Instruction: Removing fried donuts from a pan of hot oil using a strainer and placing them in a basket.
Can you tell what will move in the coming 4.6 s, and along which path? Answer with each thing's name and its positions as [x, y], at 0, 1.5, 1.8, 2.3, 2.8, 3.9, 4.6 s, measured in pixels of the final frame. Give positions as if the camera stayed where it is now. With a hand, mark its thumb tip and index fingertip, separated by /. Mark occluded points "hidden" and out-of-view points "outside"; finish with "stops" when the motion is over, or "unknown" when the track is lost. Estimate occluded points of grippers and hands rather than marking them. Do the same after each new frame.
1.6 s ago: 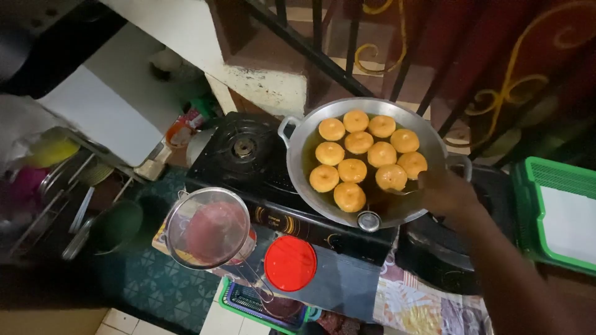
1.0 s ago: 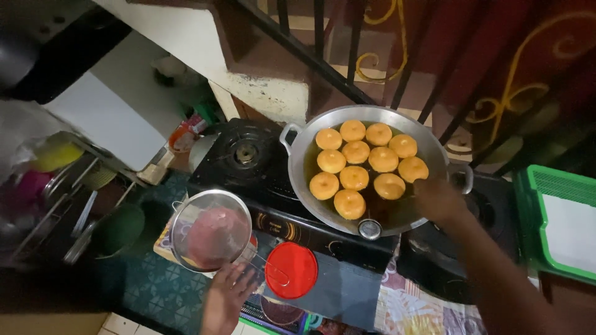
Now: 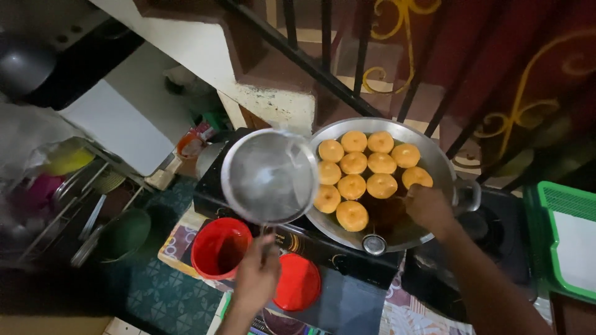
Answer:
metal mesh strainer: [270, 177] [353, 161] [347, 162] [340, 165] [335, 169] [343, 170] [348, 170]
metal fork: [400, 197] [387, 183] [420, 176] hidden hidden [420, 180] [425, 178]
golden fried donut: [382, 185] [361, 172] [358, 172] [354, 176] [342, 176] [352, 175] [358, 174]
golden fried donut: [417, 179] [417, 179] [417, 179] [417, 179] [409, 167] [418, 164] [422, 159]
left hand: [276, 247]/[281, 241] [338, 216]/[336, 209] [332, 219]/[330, 211] [322, 228]/[323, 212] [316, 232]/[314, 218] [323, 231]/[321, 216] [327, 230]/[327, 215]
right hand: [406, 201]/[407, 201] [396, 182]/[399, 189] [423, 191]/[427, 203] [430, 190]/[430, 192] [418, 187]/[421, 194] [421, 186]/[424, 191] [425, 187]/[430, 181]

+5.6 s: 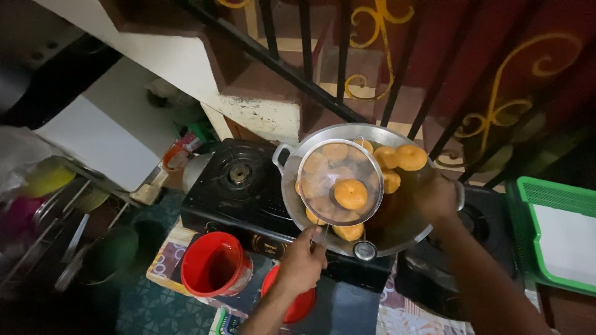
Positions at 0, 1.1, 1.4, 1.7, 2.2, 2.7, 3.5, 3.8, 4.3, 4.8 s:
metal mesh strainer: [340, 182] [343, 198] [325, 193] [320, 191] [323, 191] [322, 188] [329, 187] [336, 190] [342, 191] [329, 188]
metal fork: hidden [402, 174] [408, 188] [414, 201] [402, 181] [394, 166] [406, 163] [413, 162] hidden hidden
golden fried donut: [350, 194] [353, 210] [337, 205] [333, 203] [335, 202] [332, 198] [342, 198] [347, 201] [324, 206] [309, 204]
golden fried donut: [411, 157] [367, 182] [348, 176] [343, 173] [345, 172] [343, 168] [352, 168] [356, 174] [360, 171] [342, 169]
golden fried donut: [386, 157] [386, 157] [386, 157] [386, 157] [386, 157] [389, 147] [398, 135] [389, 143] [345, 217] [331, 208]
left hand: [323, 244]/[320, 227] [322, 255]/[325, 244] [308, 253]/[307, 240] [304, 252]/[303, 239] [305, 251]/[304, 239] [305, 249]/[302, 239] [316, 246]/[312, 233] [326, 245]/[323, 236] [334, 244]/[332, 232] [316, 247]/[318, 234]
right hand: [414, 181]/[423, 170] [411, 177]/[416, 179] [440, 198]/[443, 196] [417, 198]/[427, 200] [415, 184]/[420, 187] [398, 167]/[406, 173] [412, 170]/[415, 168] [416, 174]/[415, 175] [371, 211]/[371, 211] [421, 184]/[429, 181]

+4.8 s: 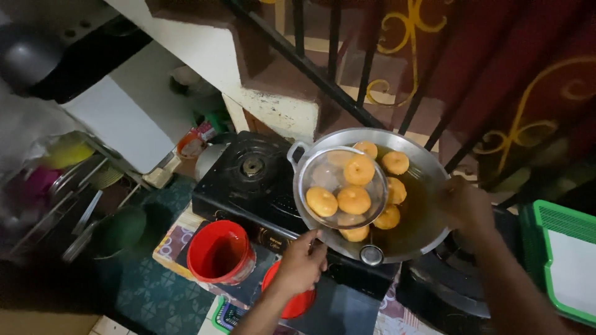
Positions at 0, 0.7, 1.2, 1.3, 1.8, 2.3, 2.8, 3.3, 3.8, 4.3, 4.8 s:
metal mesh strainer: [343, 188] [334, 184] [335, 183] [337, 185] [353, 194] [371, 207] [368, 212] [350, 208] [325, 198] [323, 193] [327, 188]
metal fork: hidden hidden hidden hidden [413, 161] [384, 200] [398, 174] hidden hidden hidden hidden
golden fried donut: [321, 201] [311, 196] [314, 197] [315, 198] [331, 205] [345, 215] [341, 220] [327, 219] [302, 211] [301, 207] [306, 202]
golden fried donut: [359, 169] [350, 163] [351, 164] [352, 166] [370, 178] [387, 187] [386, 193] [368, 190] [341, 178] [339, 173] [341, 169]
golden fried donut: [354, 199] [346, 192] [347, 191] [348, 192] [364, 205] [380, 220] [377, 224] [360, 220] [337, 207] [334, 200] [338, 195]
golden fried donut: [396, 163] [394, 158] [396, 149] [398, 148] [394, 143] [359, 188] [352, 193] [338, 190] [314, 178] [310, 171] [314, 165]
golden fried donut: [365, 150] [365, 150] [365, 150] [365, 150] [365, 150] [365, 150] [365, 150] [365, 150] [368, 150] [365, 138] [373, 135]
left hand: [325, 243]/[327, 232] [315, 242]/[312, 230] [316, 242]/[316, 230] [317, 241]/[316, 231] [330, 249]/[329, 237] [340, 261]/[345, 250] [337, 265]/[344, 254] [322, 263]/[323, 250] [300, 257]/[298, 244] [299, 252]/[296, 236] [306, 244]/[305, 232]
right hand: [437, 194]/[444, 192] [408, 176]/[414, 177] [412, 176]/[415, 174] [414, 178]/[418, 171] [423, 172]/[422, 165] [394, 196]/[393, 202] [406, 174]/[407, 179] [425, 176]/[431, 174] [383, 167]/[391, 171] [367, 158]/[379, 165] [389, 165]/[391, 162]

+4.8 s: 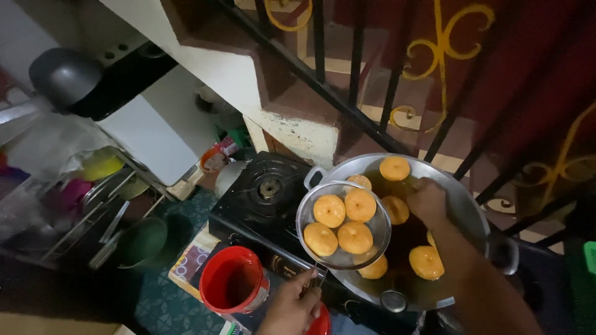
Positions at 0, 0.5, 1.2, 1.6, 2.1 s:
metal mesh strainer: [344, 225] [352, 224] [368, 230] [367, 230] [377, 237]
metal fork: hidden [426, 186] [428, 238] outside hidden
golden fried donut: [320, 239] [330, 237] [345, 244] [343, 246] [351, 254]
golden fried donut: [359, 205] [367, 204] [385, 210] [383, 207] [394, 213]
golden fried donut: [355, 237] [364, 235] [381, 243] [381, 243] [393, 251]
golden fried donut: [329, 210] [337, 210] [348, 214] [346, 213] [353, 218]
golden fried donut: [395, 168] [406, 167] [363, 225] [360, 225] [370, 233]
left hand: [319, 288]/[319, 272] [334, 282]/[339, 272] [347, 288]/[346, 268] [346, 298]/[344, 273] [356, 313]/[354, 288]
right hand: [413, 193]/[415, 190] [432, 192]/[433, 193] [444, 261]/[439, 259] outside outside

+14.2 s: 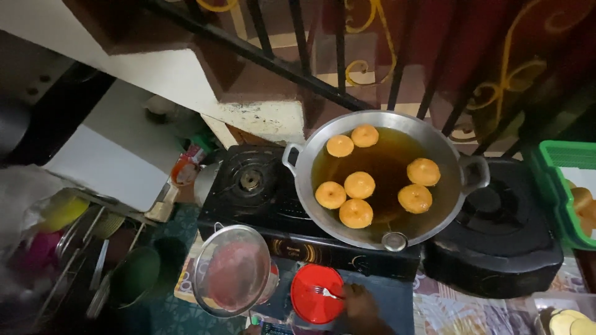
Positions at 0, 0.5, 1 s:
metal mesh strainer: hidden [257, 216] [286, 194]
metal fork: [331, 294] [374, 294] hidden
right hand: [343, 298]/[342, 291] [386, 287]/[380, 296] [511, 224]/[512, 232]

